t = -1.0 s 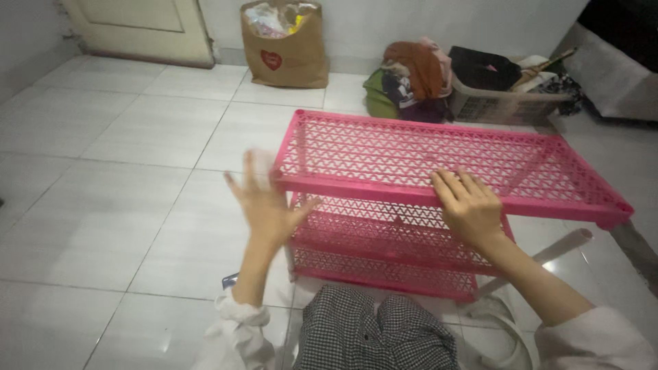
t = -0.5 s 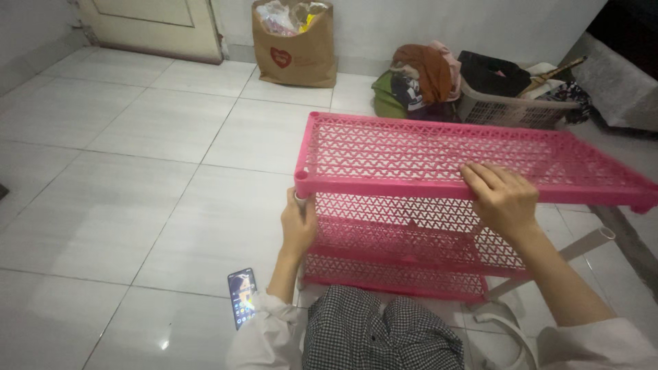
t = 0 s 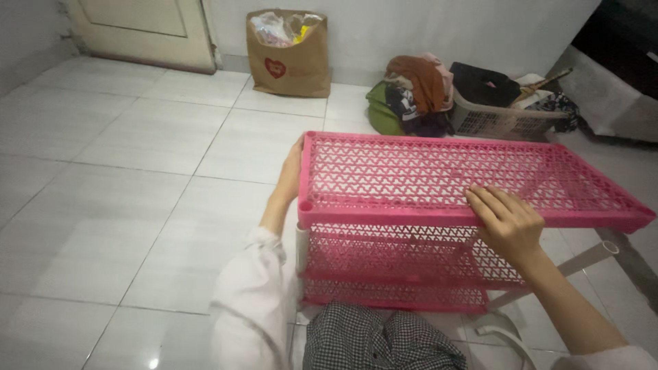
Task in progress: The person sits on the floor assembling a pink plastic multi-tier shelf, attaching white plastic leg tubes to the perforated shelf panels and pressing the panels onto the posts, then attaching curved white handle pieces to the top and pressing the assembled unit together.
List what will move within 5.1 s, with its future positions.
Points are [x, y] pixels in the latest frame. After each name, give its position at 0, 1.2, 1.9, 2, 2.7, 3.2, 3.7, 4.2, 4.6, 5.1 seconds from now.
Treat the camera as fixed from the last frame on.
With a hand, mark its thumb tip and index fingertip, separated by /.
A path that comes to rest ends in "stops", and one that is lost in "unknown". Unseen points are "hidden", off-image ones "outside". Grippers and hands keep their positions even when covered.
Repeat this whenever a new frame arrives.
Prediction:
pink perforated shelf panel: [458, 180] outside outside outside [626, 360] stops
white plastic leg tube: [584, 260] [584, 260] [584, 260] [584, 260] [578, 271] [571, 274] [572, 271] [558, 274] [600, 286] [541, 353]
left hand: [310, 149]/[306, 135] [279, 269]/[265, 241] [281, 263]/[278, 247] [279, 262]/[273, 246] [413, 291]/[413, 247] [402, 300]/[416, 257] stops
right hand: [480, 215]/[470, 193] outside [513, 366]/[534, 339] [500, 368]/[524, 344] [533, 286]/[549, 265] [540, 264]/[537, 276] [536, 268]/[536, 277] [517, 270]/[519, 278] [568, 279]/[567, 286] [506, 351]/[515, 345]

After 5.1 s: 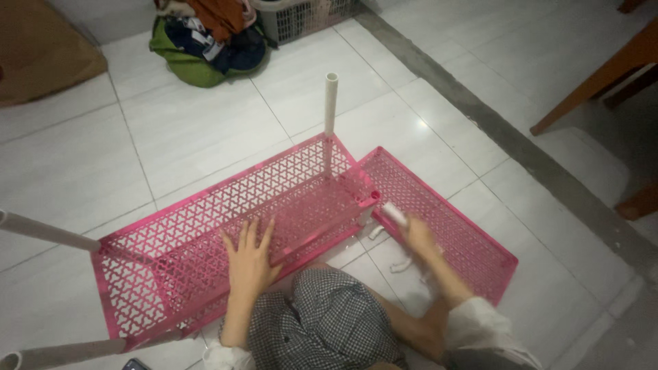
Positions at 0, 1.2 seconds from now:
right hand: [398, 229]/[403, 218] [314, 76]/[318, 86]

